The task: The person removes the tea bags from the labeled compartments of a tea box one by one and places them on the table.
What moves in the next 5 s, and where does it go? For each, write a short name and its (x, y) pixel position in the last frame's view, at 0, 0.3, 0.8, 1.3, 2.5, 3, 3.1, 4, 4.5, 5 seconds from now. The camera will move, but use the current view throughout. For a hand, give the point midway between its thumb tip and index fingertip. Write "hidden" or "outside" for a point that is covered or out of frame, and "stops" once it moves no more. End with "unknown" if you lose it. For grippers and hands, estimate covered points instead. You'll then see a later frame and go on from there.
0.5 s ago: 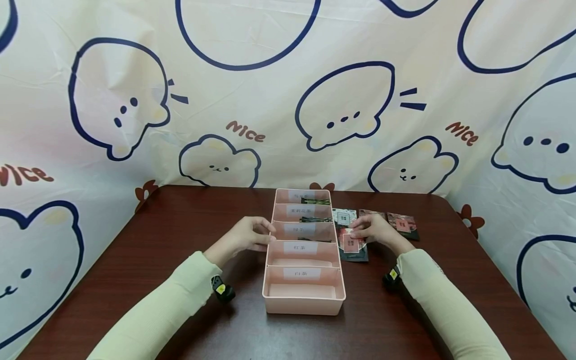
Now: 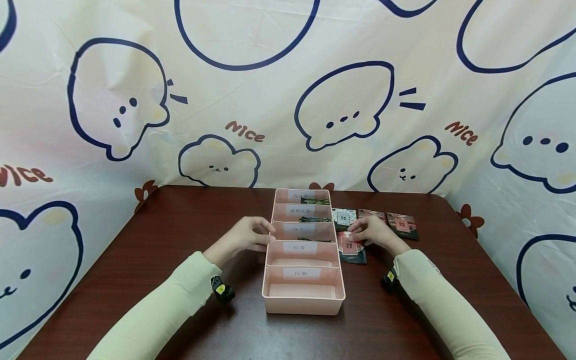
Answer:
green tea bag: (314, 239) (314, 239) (314, 239) (314, 239) (314, 239) (314, 239) (314, 239) (314, 240) (317, 236) (343, 207)
right hand: (343, 235) (341, 236) (342, 235) (342, 236) (329, 216) (320, 235) (320, 237) (318, 244) (323, 236) (354, 198)

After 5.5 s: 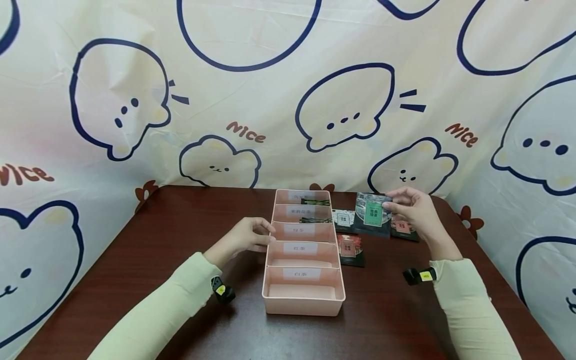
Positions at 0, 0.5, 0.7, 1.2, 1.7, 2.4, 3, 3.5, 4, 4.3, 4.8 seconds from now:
green tea bag: (373, 215) (383, 234) (383, 243) (383, 251) (382, 252) (382, 252) (381, 253) (375, 250) stops
right hand: (379, 201) (385, 220) (384, 228) (381, 237) (381, 239) (380, 241) (380, 242) (379, 233) (363, 192) (339, 191) (321, 216)

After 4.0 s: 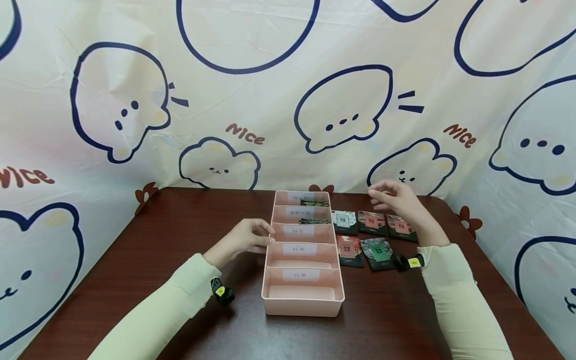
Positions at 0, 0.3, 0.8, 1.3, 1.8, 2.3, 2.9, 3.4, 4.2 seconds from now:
teal floral tea bag: (313, 221) (313, 221) (313, 221) (313, 222) (314, 221) (316, 218) (332, 193) (378, 192) (409, 235)
right hand: (362, 192) (338, 192) (321, 217) (319, 223) (320, 223) (325, 220) (341, 185) (383, 178) (410, 222)

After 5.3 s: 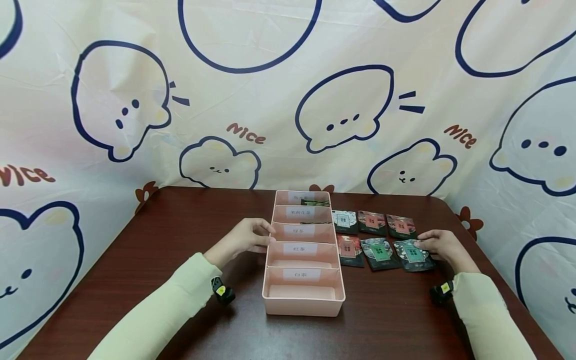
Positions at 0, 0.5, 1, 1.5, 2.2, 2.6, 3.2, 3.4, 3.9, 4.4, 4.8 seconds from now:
right hand: (409, 243) (410, 245) (409, 245) (410, 245) (410, 206) (373, 182) (328, 204) (325, 210) (320, 221) stops

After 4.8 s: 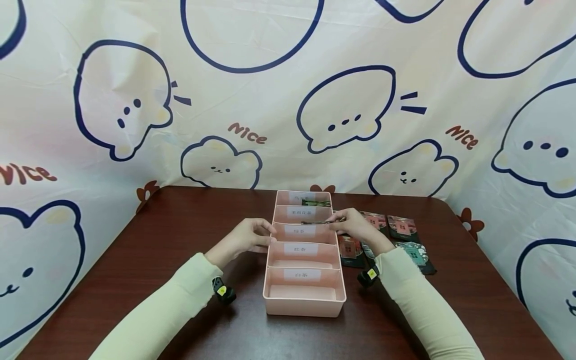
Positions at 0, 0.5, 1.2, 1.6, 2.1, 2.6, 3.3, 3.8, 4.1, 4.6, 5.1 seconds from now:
teal floral tea bag: (316, 222) (316, 219) (332, 196) (350, 198) (364, 218) (365, 251) (361, 282) (358, 287) stops
right hand: (321, 226) (324, 222) (342, 193) (359, 188) (372, 206) (367, 235) (356, 266) (355, 272) stops

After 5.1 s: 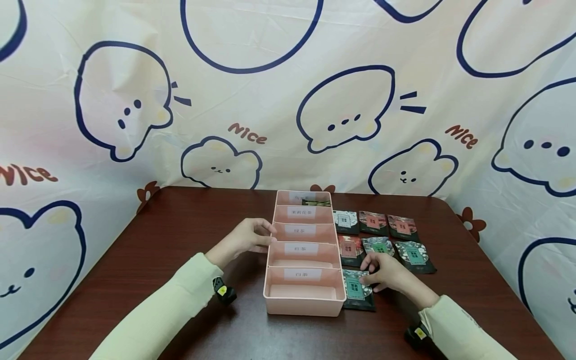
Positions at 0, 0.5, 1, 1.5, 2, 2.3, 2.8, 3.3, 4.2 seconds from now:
right hand: (355, 277) (355, 277) (361, 238) (344, 179) (323, 187) (318, 200) (316, 206) stops

